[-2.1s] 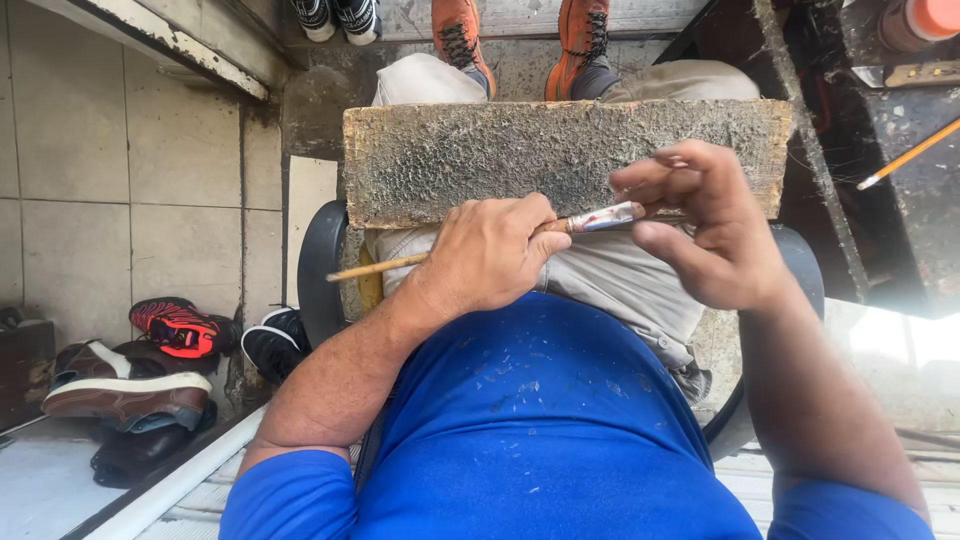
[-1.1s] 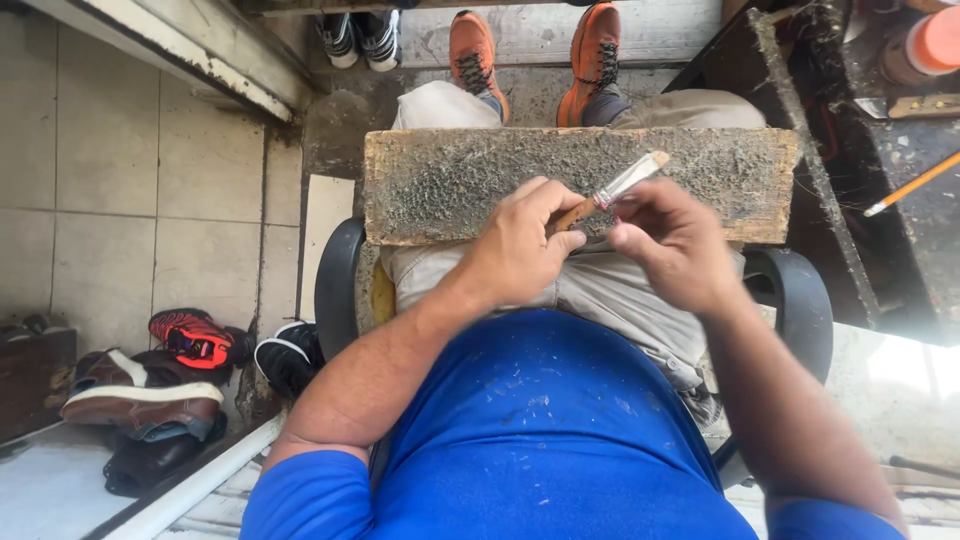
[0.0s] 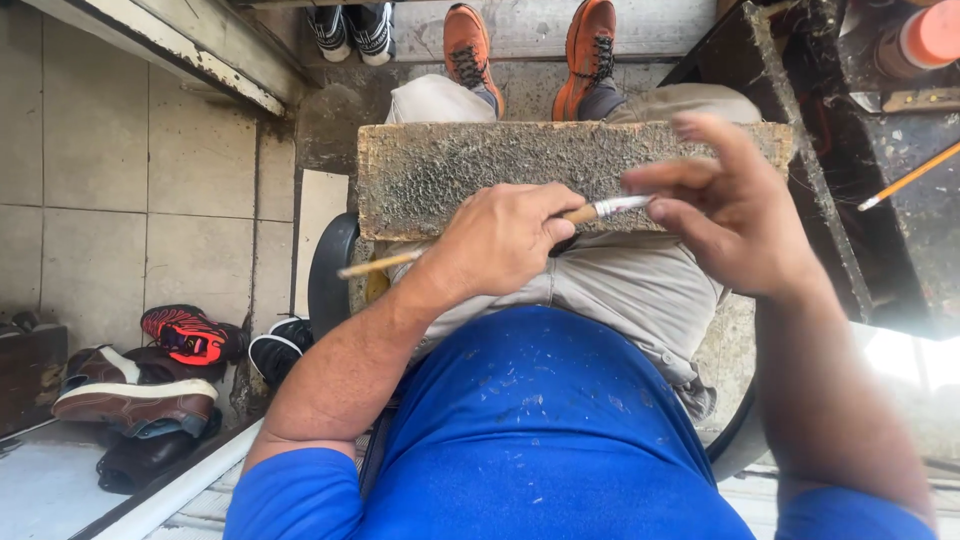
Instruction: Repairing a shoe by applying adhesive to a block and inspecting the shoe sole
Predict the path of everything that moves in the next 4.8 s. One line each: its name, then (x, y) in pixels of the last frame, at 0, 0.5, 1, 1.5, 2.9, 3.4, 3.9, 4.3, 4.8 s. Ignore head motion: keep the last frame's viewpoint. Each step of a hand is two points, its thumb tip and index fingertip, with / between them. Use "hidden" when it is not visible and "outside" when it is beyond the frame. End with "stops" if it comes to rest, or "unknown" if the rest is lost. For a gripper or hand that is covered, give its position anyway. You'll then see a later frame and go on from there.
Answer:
wooden-handled paintbrush: (510, 235) (501, 246) (527, 250) (522, 253) (510, 251) stops
left hand: (573, 225)/(583, 217) (574, 259)/(584, 243) (589, 239)/(600, 243) (599, 243)/(592, 246) (599, 245)/(581, 256) (564, 224)/(544, 254) (565, 232)/(549, 262) (570, 231)/(556, 249) (563, 223)/(562, 246)
right hand: (654, 210)/(674, 127) (607, 260)/(642, 230) (657, 194)/(715, 121) (630, 207)/(655, 198) (633, 256)/(660, 191) (672, 239)/(713, 173) (698, 186)/(748, 158) (671, 225)/(703, 188) (665, 219)/(694, 205)

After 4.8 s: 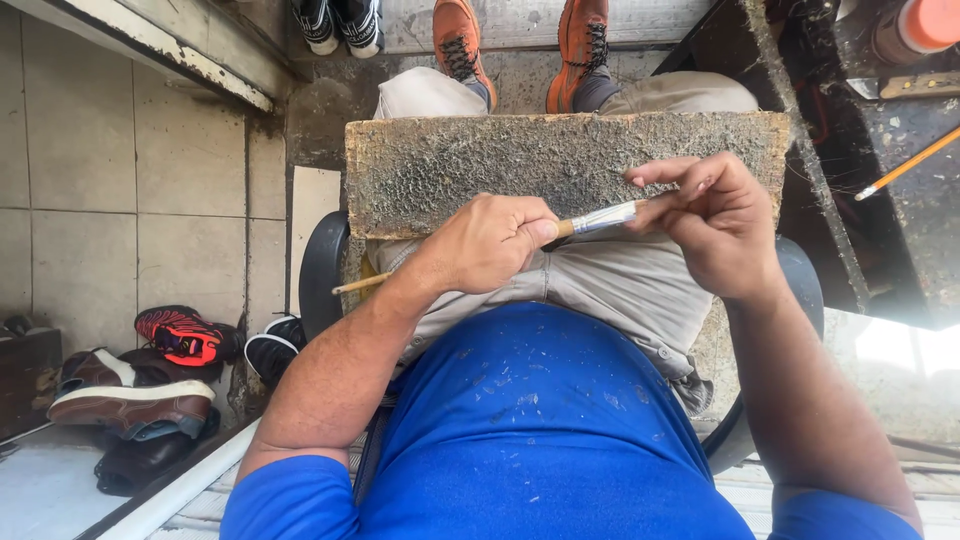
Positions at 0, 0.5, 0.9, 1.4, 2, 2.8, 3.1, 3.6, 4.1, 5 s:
wooden-handled paintbrush: (498, 245) (503, 249) (488, 234) (487, 229) (502, 235) (521, 251) (520, 248) (524, 247) (521, 248) (526, 239)
left hand: (554, 219)/(554, 242) (553, 229)/(551, 252) (555, 252)/(558, 236) (557, 231)/(546, 244) (577, 249)/(571, 233) (561, 275)/(540, 266) (556, 272)/(535, 263) (561, 275)/(543, 271) (556, 266)/(532, 259) (543, 242)/(518, 249)
right hand: (659, 213)/(689, 198) (640, 214)/(682, 195) (654, 228)/(683, 196) (598, 247)/(630, 208) (629, 236)/(653, 165) (594, 284)/(597, 268) (615, 239)/(596, 238) (571, 274)/(571, 271) (572, 285)/(594, 273) (690, 254)/(712, 153)

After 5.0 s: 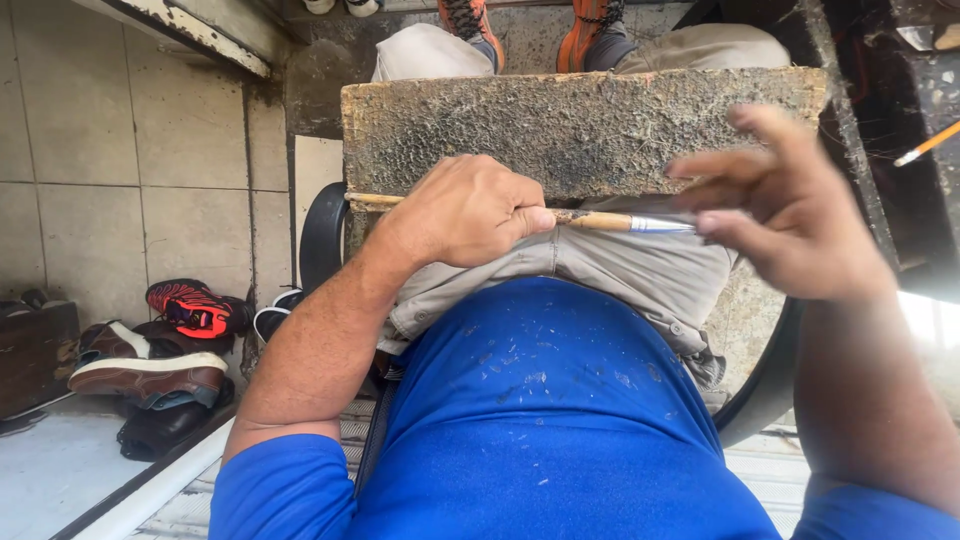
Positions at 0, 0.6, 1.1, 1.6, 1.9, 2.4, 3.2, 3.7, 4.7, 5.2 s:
wooden-handled paintbrush: (531, 214) (536, 214) (535, 219) (534, 216) (518, 209) (523, 209) (524, 197) (540, 201) (578, 197) (579, 190)
left hand: (549, 218)/(523, 226) (583, 238)/(549, 228) (590, 226)/(572, 236) (582, 219)/(562, 231) (561, 203)/(540, 221) (558, 190)/(547, 216) (578, 203)/(555, 221) (585, 214)/(553, 216) (626, 208)/(588, 204) (594, 196)/(575, 199)
right hand: (707, 230)/(736, 118) (619, 242)/(643, 210) (607, 232)/(616, 232) (611, 233)/(625, 241) (686, 238)/(664, 175) (688, 217)/(659, 175) (624, 254)/(626, 233) (640, 236)/(639, 165) (628, 197)/(660, 173) (610, 200)/(663, 173)

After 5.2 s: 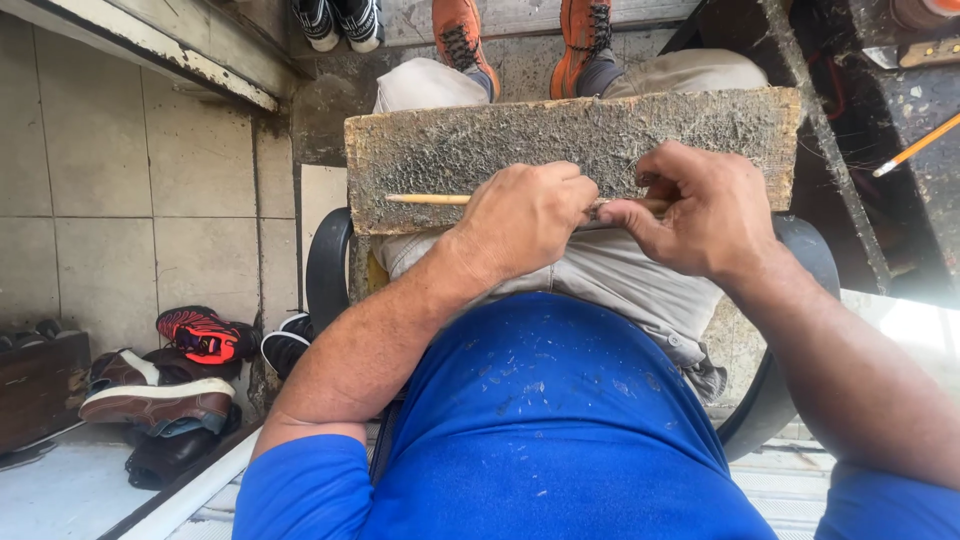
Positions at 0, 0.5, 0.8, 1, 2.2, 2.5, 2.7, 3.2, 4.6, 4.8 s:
wooden-handled paintbrush: (570, 204) (572, 199) (567, 199) (570, 208) (550, 199) (545, 202) (548, 202) (524, 181) (721, 219) (698, 223)
left hand: (584, 209)/(566, 212) (579, 203)/(566, 206) (574, 218)/(559, 204) (571, 219)/(560, 211) (562, 200)/(537, 200) (547, 192)/(536, 202) (549, 193)/(538, 205) (540, 185)/(510, 181) (734, 227)/(706, 228) (730, 233)/(683, 228)
right hand: (600, 212)/(649, 186) (605, 208)/(652, 174) (628, 209)/(647, 186) (588, 225)/(646, 184) (621, 207)/(643, 190) (620, 185)/(634, 142) (623, 174)/(644, 164) (809, 128)/(835, 143) (803, 243)/(796, 231) (741, 254)/(757, 251)

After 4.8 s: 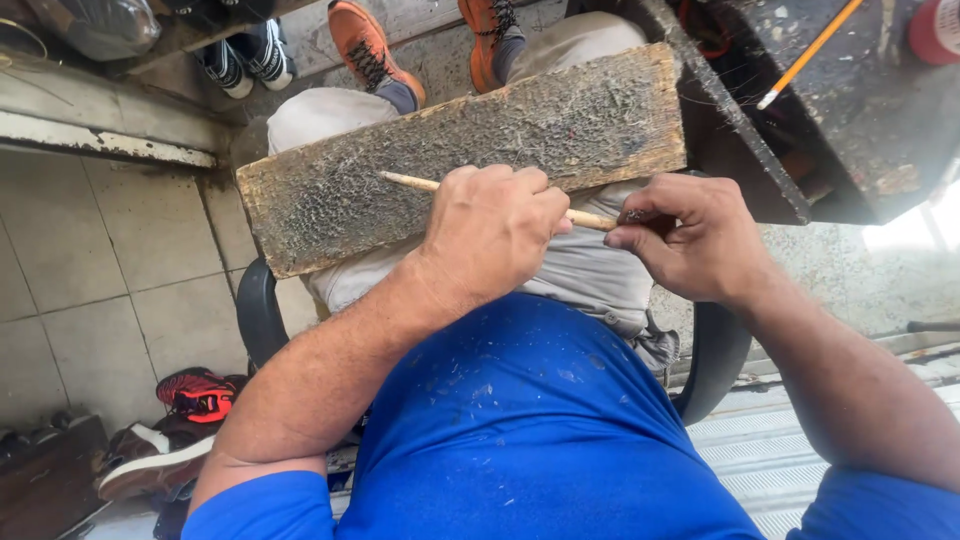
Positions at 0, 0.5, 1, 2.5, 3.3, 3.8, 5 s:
wooden-handled paintbrush: (555, 213) (509, 213) (496, 221) (493, 217) (494, 226) (483, 223) (476, 207)
left hand: (578, 219)/(541, 222) (524, 222)/(495, 222) (510, 221)/(483, 230) (487, 208)/(477, 228) (488, 216)/(478, 227) (479, 224)/(469, 225) (485, 217)/(455, 208)
right hand: (608, 233)/(622, 226) (588, 238)/(568, 211) (561, 237)/(551, 213) (512, 224)/(527, 197) (538, 243)/(540, 231) (534, 246)/(542, 227) (532, 221)/(538, 200)

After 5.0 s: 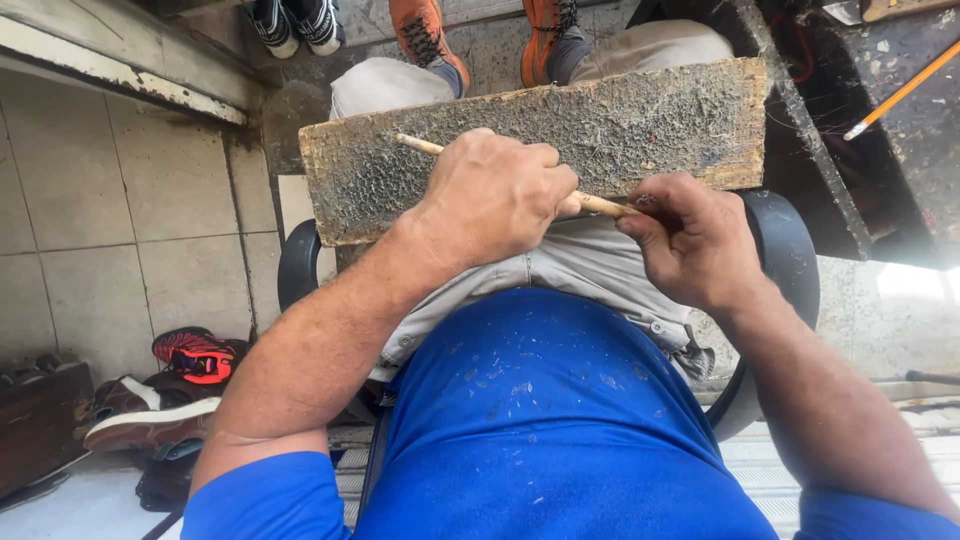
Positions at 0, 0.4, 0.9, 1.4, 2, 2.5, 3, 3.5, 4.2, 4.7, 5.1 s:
wooden-handled paintbrush: (570, 197) (563, 195) (557, 195) (568, 202) (581, 202) (570, 198) (572, 210) (568, 214) (569, 217) (584, 216) (556, 194)
left hand: (590, 207)/(551, 195) (588, 208)/(542, 192) (574, 200)/(532, 194) (582, 196)/(541, 200) (583, 194)/(548, 197) (575, 201)/(533, 196) (567, 191)/(536, 209) (558, 189)/(530, 209) (566, 196)/(553, 186) (577, 208)/(573, 200) (541, 201)/(505, 175)
right hand: (620, 219)/(631, 199) (627, 229)/(630, 207) (624, 219)/(630, 201) (611, 219)/(621, 208) (594, 215)/(626, 199) (601, 206)/(619, 184) (592, 227)/(599, 212) (597, 233)/(612, 213) (595, 229)/(611, 224) (584, 215)/(607, 209) (621, 222)/(616, 208)

